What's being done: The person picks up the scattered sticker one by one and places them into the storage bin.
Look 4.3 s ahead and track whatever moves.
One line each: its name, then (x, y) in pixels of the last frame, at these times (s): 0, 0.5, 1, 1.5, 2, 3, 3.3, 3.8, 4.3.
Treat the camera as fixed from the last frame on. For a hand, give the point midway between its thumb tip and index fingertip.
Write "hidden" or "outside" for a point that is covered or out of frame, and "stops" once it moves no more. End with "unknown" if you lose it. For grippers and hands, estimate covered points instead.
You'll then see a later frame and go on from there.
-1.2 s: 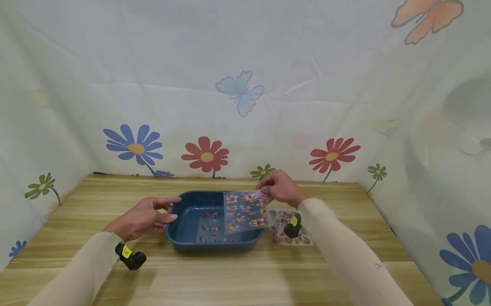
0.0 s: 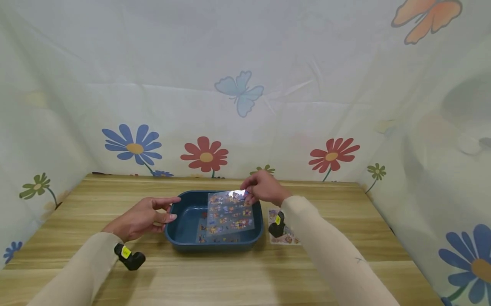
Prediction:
clear sheet of colorful cartoon stickers: (230, 212) (224, 215) (221, 217) (220, 221) (218, 223) stops
right hand: (240, 190) (233, 191) (230, 193) (229, 198) (229, 201) (230, 206) (231, 204) (236, 204) (230, 201)

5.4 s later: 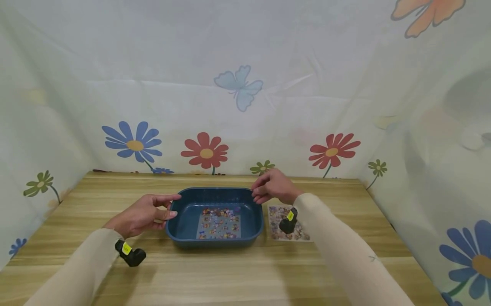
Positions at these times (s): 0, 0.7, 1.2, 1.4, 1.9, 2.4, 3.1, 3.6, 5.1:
right hand: (247, 189) (263, 188) (278, 192) (282, 195) (289, 200) (289, 202) (290, 206) (289, 203) (291, 198)

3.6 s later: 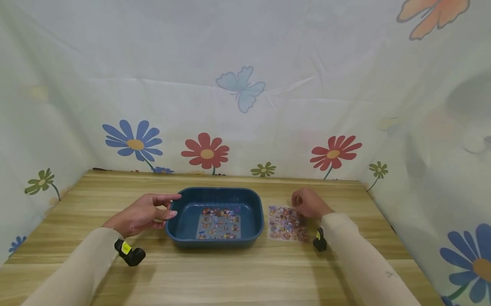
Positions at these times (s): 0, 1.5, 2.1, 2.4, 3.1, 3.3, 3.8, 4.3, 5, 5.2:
clear sheet of colorful cartoon stickers: (288, 223) (288, 219) (291, 214) (292, 212) (287, 209) (285, 209) (276, 208) (268, 210) (258, 210) (254, 210)
right hand: (289, 205) (291, 199) (294, 193) (295, 190) (288, 187) (286, 187) (280, 187) (273, 188) (264, 188) (262, 188)

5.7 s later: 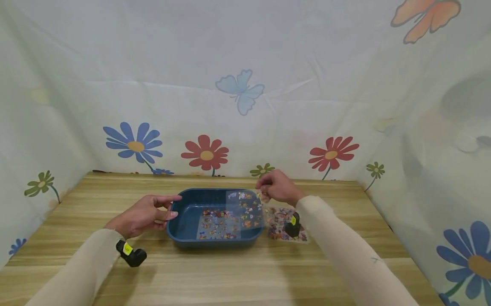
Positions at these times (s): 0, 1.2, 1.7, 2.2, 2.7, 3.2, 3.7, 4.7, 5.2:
clear sheet of colorful cartoon stickers: (245, 210) (231, 214) (226, 216) (221, 218) (220, 219) (220, 221) stops
right hand: (254, 189) (238, 192) (233, 195) (230, 196) (231, 198) (229, 200) (229, 201) (233, 198) (239, 195)

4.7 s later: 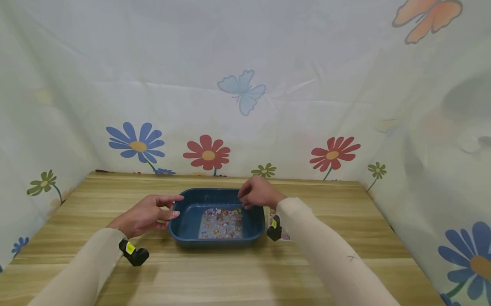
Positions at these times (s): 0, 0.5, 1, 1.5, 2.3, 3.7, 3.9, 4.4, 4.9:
right hand: (235, 198) (241, 194) (252, 194) (263, 194) (282, 198) (291, 209) (291, 209) stops

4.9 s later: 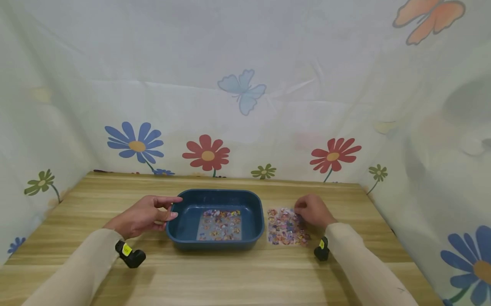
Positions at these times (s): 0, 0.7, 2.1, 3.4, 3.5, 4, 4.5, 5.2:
clear sheet of colorful cartoon stickers: (288, 225) (290, 223) (294, 212) (282, 210) (280, 210) (273, 209) (266, 208) (258, 209)
right hand: (288, 208) (294, 201) (296, 191) (285, 188) (284, 188) (279, 187) (274, 187) (266, 186)

